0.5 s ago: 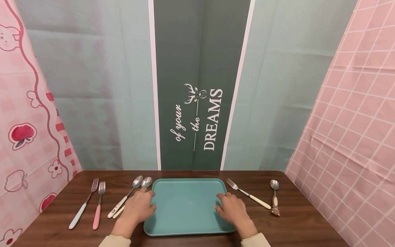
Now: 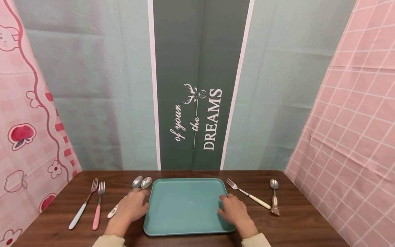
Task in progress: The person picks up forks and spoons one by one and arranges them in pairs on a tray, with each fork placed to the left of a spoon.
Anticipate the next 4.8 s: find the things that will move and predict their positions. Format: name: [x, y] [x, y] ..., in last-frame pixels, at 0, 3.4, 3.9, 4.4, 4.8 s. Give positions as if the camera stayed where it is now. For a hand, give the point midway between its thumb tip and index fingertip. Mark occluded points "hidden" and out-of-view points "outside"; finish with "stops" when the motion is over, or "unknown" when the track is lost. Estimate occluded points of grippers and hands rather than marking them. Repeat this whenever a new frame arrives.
pink-handled fork: [99, 206] hidden hidden [107, 204] [114, 204]
right hand: [223, 207] [237, 216] stops

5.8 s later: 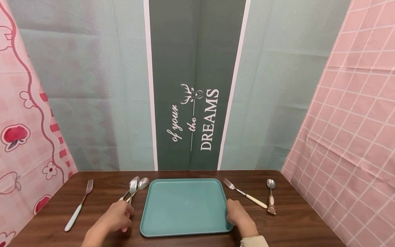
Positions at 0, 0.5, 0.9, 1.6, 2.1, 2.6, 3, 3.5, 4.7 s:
pink-handled fork: [129, 205] [136, 203] [144, 203] [149, 203] [152, 205] stops
left hand: [130, 224] [137, 223] [143, 222] [148, 224] [152, 226] [154, 225] [154, 226] [155, 224] [157, 212]

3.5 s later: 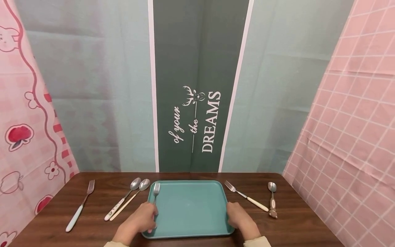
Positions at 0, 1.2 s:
left hand: [156, 225] [158, 214]

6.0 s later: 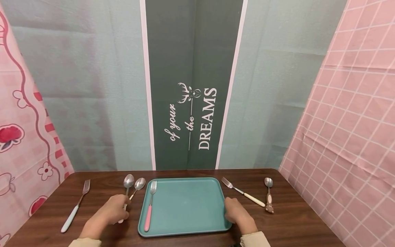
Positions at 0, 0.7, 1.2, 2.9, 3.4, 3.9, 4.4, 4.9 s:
spoon with white patterned handle: [125, 198] [141, 199] [150, 200] [161, 203] stops
left hand: [129, 211] [144, 215] [153, 215] [165, 219] [165, 220] [171, 216] [170, 214] [168, 214]

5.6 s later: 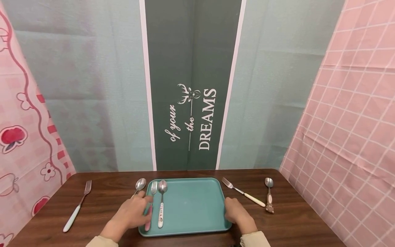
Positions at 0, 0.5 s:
left hand: [151, 213] [136, 210]

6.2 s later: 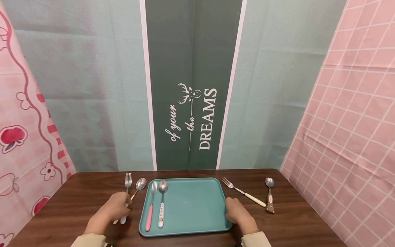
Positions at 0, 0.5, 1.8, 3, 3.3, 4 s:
light-blue-handled fork: hidden [136, 199] [159, 198] [175, 203] [179, 203] [183, 202]

